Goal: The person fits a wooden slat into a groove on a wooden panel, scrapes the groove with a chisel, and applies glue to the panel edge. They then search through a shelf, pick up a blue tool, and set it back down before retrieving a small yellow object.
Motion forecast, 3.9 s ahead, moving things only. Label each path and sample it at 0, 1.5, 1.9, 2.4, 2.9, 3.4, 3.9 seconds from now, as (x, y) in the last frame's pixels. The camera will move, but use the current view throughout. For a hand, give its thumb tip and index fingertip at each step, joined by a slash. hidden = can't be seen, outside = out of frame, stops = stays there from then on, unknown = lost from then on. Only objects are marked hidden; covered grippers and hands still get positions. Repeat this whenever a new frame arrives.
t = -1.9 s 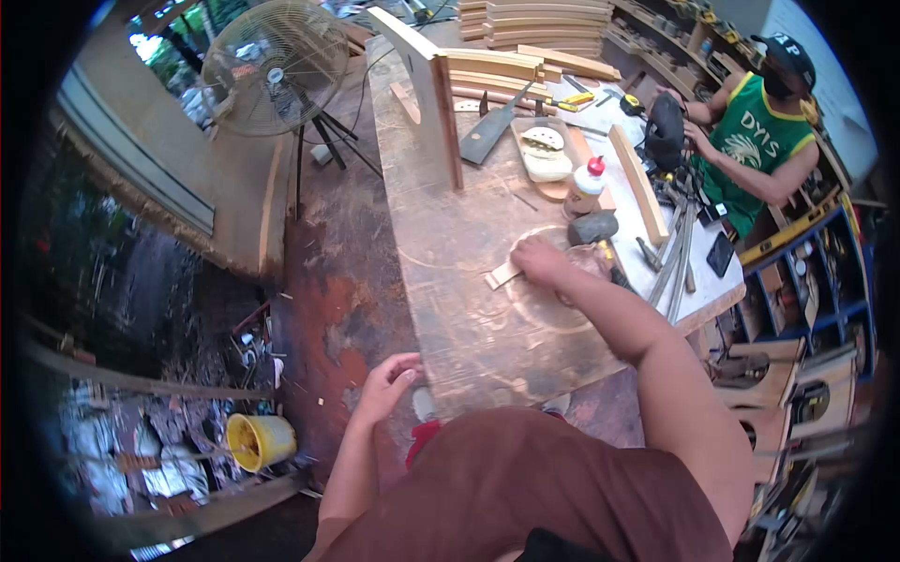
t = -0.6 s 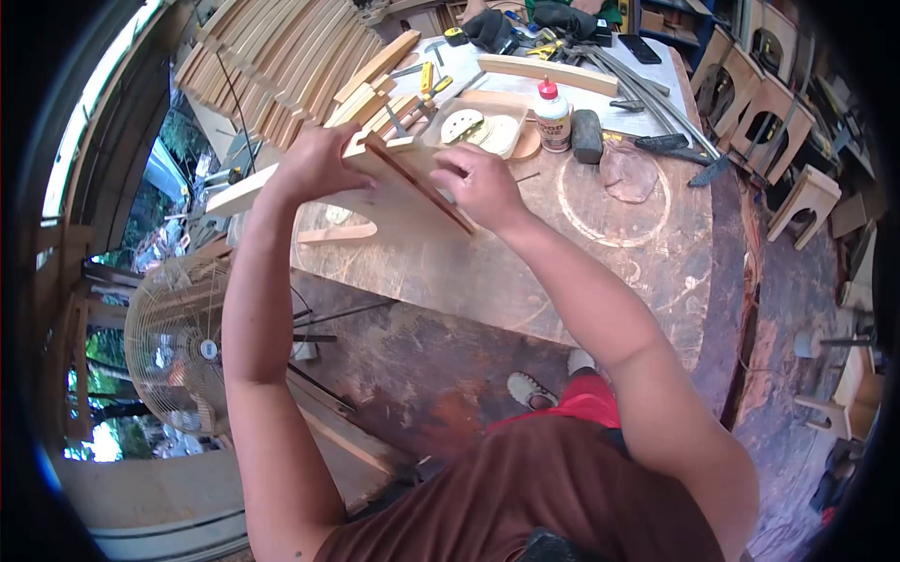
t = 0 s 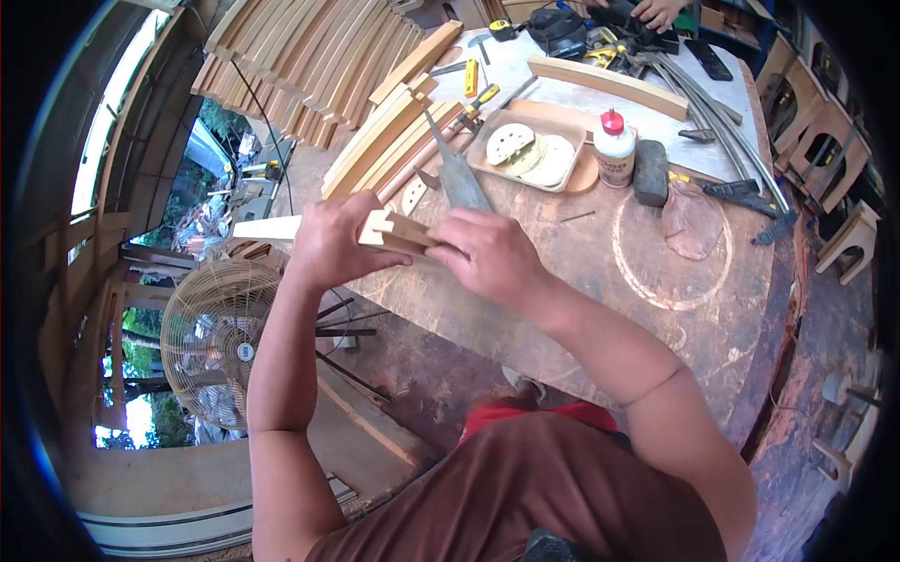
grooved wooden panel with arch cutout: (377, 232) (390, 257) (398, 271) (401, 279) stops
small wooden slat: (411, 232) (465, 253) (451, 268) (452, 276) (452, 279) (476, 285) hidden
left hand: (407, 256)/(372, 213) (397, 260)/(377, 228) (384, 266)/(372, 245) (382, 272)/(369, 256) (380, 278)/(369, 259) (385, 291)/(372, 265) (389, 286)/(369, 267)
right hand: (432, 249)/(441, 237) (486, 237)/(464, 229) (457, 234)/(457, 254) (452, 239)/(454, 259) (457, 245)/(454, 262) (475, 303)/(484, 288) (509, 289)/(509, 264)

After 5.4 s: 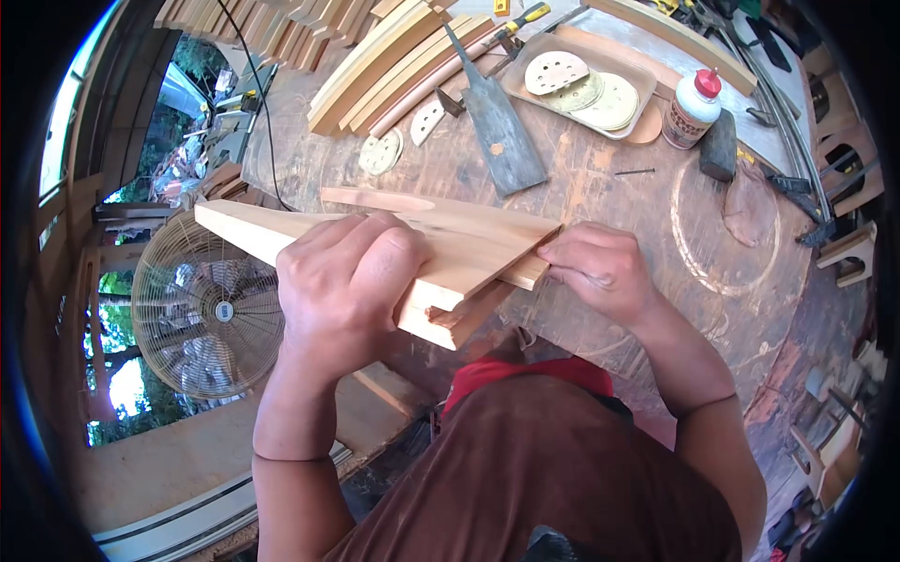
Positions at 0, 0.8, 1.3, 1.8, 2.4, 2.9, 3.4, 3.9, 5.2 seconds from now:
grooved wooden panel with arch cutout: (429, 250) (389, 239) (377, 247) (379, 244) (427, 250) (453, 273) (464, 295) (444, 299) (461, 305)
small wooden slat: (526, 271) (504, 306) (509, 300) (511, 302) (494, 325) (471, 321) (460, 318) (475, 315) (520, 278)
left hand: (421, 268)/(411, 251) (412, 267)/(391, 259) (462, 306)/(397, 258) (477, 326)/(403, 255) (495, 377)/(405, 285) (504, 332)/(442, 288) (496, 351)/(430, 314) (484, 331)/(441, 306) (495, 355)/(436, 316)
right hand: (546, 272)/(544, 255) (533, 290)/(524, 280) (528, 287)/(526, 271) (527, 283)/(528, 271) (518, 300)/(526, 287) (519, 313)/(528, 293) (523, 299)/(517, 257) (531, 303)/(540, 290) (549, 275)/(556, 265)

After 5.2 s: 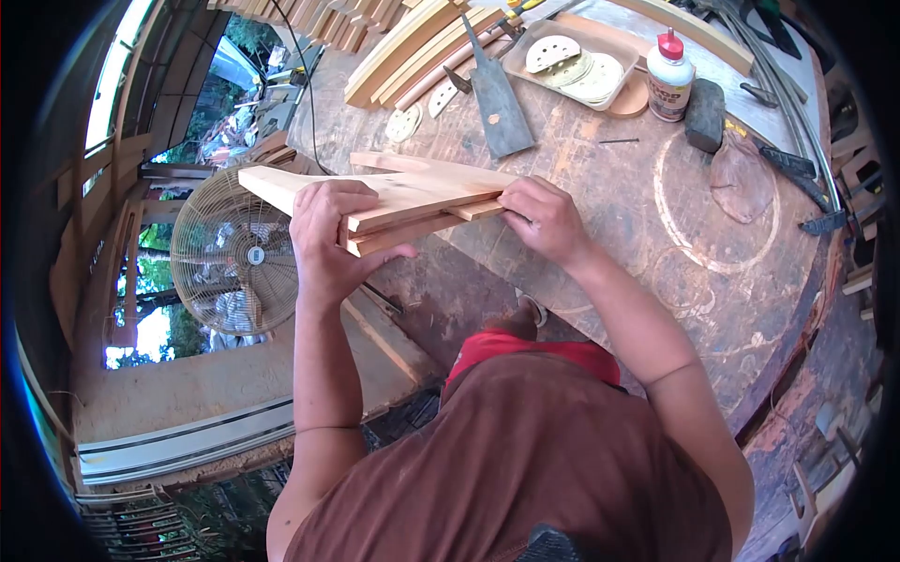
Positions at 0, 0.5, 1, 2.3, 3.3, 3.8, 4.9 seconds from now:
grooved wooden panel with arch cutout: (391, 197) (396, 188) (389, 198) (396, 156) (402, 120) (477, 80) (446, 145)
small wooden slat: (475, 209) (465, 210) (578, 208) (638, 231) stops
long chisel with black handle: hidden hidden (783, 72) (783, 72) (783, 72) (781, 72) (664, 303)
left hand: (420, 246)/(370, 200) (416, 240)/(371, 190) (347, 212)/(341, 189) (324, 143)/(309, 112) (354, 157)/(367, 95) (391, 49)/(399, 98) (418, 151)/(381, 88)
right hand: (505, 211)/(507, 201) (491, 213)/(494, 203) (589, 225)/(596, 219) (571, 166)/(583, 182) (773, 118)/(776, 121) (800, 90)/(797, 80) (661, 308)/(665, 307)

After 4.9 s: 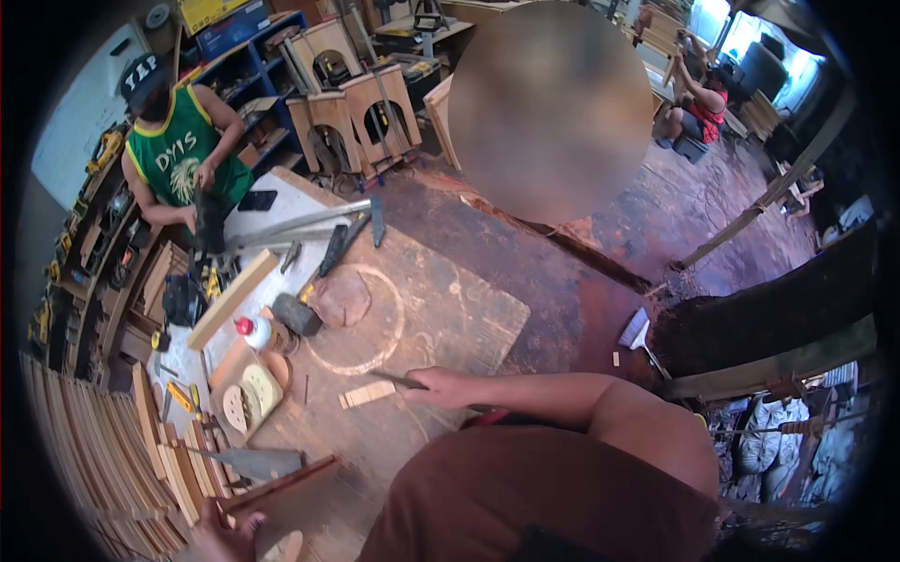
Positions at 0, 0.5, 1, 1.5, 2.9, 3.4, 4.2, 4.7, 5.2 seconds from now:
grooved wooden panel with arch cutout: (267, 499) (290, 514) (287, 502) (284, 504) (296, 529) (296, 527) (294, 521) (304, 533) (303, 541)
long chisel with black handle: (405, 381) (366, 462) (371, 422) (383, 446) (386, 443) (405, 458) (411, 422) (388, 474) (381, 491)
left hand: (265, 516)/(217, 512) (326, 524)/(274, 510) (328, 520)/(287, 514) (321, 516)/(285, 516) (346, 539)/(309, 537) (358, 539)/(306, 532) (337, 531)/(303, 532) outside/(303, 535) (322, 555)/(309, 541)
right hand: (403, 385)/(410, 380) (379, 460)/(359, 456) (361, 447)/(354, 454) (372, 463)/(362, 465) (360, 482)/(360, 477) (370, 491)/(367, 484) (426, 446)/(407, 434) (426, 449)/(413, 450) (409, 463)/(414, 459)

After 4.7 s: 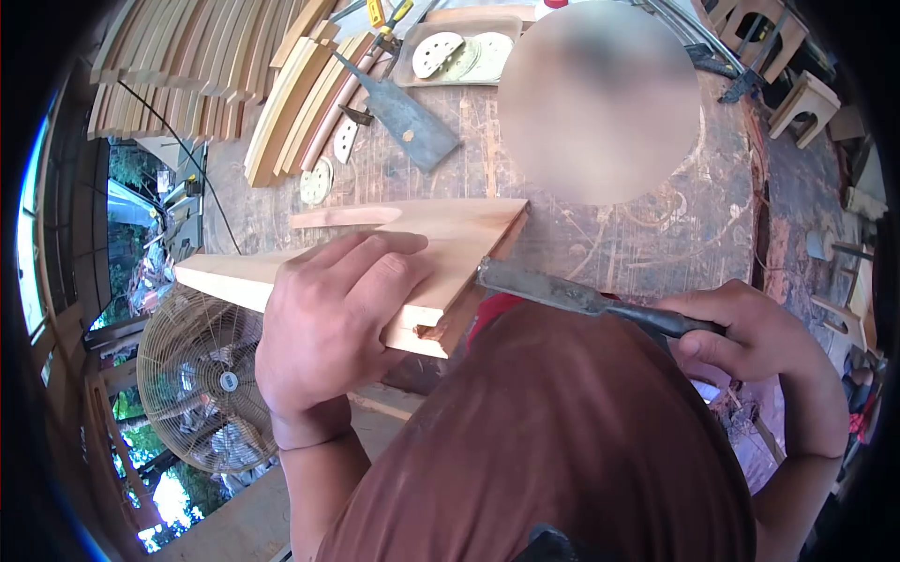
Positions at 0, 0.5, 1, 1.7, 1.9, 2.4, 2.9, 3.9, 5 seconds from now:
grooved wooden panel with arch cutout: (415, 250) (401, 259) (396, 247) (392, 230) (400, 225) (390, 232) (409, 235) (383, 243) (377, 230)
long chisel with black handle: (605, 303) (591, 319) (588, 319) (594, 328) (578, 324) (585, 310) (593, 293) (556, 315) (557, 300)
left hand: (407, 322)/(417, 257) (401, 297)/(413, 271) (402, 293)/(399, 264) (419, 282)/(397, 254) (427, 259)/(400, 233) (422, 261)/(397, 226) (416, 282)/(410, 253) (386, 287)/(380, 254) (395, 279)/(383, 225)
right hand: (680, 343)/(652, 313) (678, 350)/(654, 331) (681, 349)/(656, 321) (687, 365)/(665, 341) (670, 371)/(640, 345) (674, 354)/(651, 328) (701, 315)/(665, 279) (653, 359)/(639, 314) (659, 357)/(643, 309)

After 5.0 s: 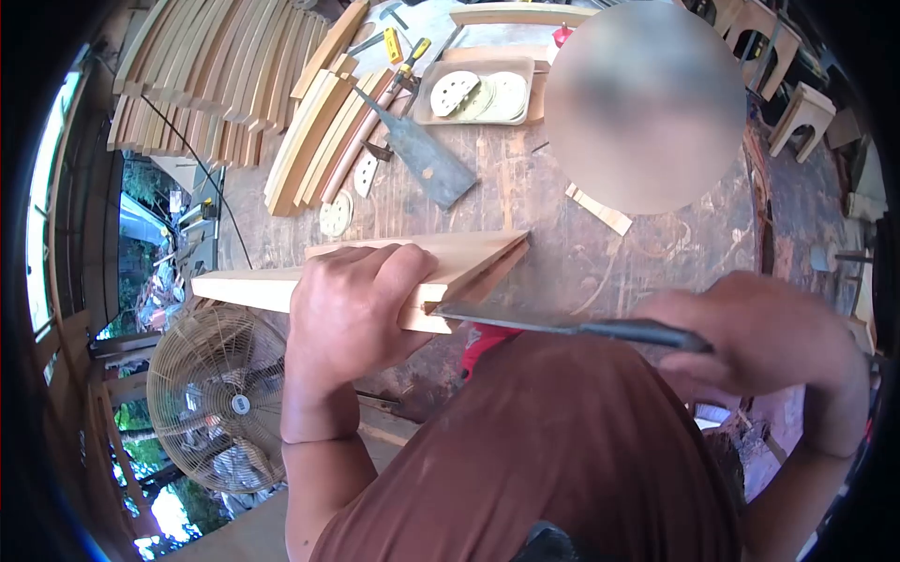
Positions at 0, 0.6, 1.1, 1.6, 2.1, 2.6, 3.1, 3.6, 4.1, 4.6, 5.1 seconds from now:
long chisel with black handle: (577, 326) (572, 330) (547, 317) (539, 314) (546, 302) (535, 323) (535, 323) (535, 317) (553, 303) stops
left hand: (428, 309)/(422, 260) (449, 334)/(425, 279) (446, 320)/(407, 280) (427, 334)/(401, 281) (429, 317)/(400, 256) (432, 326)/(401, 268) (431, 330)/(401, 277) (433, 333)/(400, 276) (437, 324)/(406, 276) (437, 328)/(405, 285) (437, 332)/(403, 292)
right hand: (666, 370)/(651, 330) (658, 358)/(648, 326) (624, 345)/(619, 314) (628, 343)/(628, 312) (620, 328)/(619, 303) (605, 360)/(605, 330) (618, 359)/(622, 328) (629, 347)/(633, 316) (611, 331)/(609, 308) (620, 305)/(620, 278) (623, 314)/(623, 288)

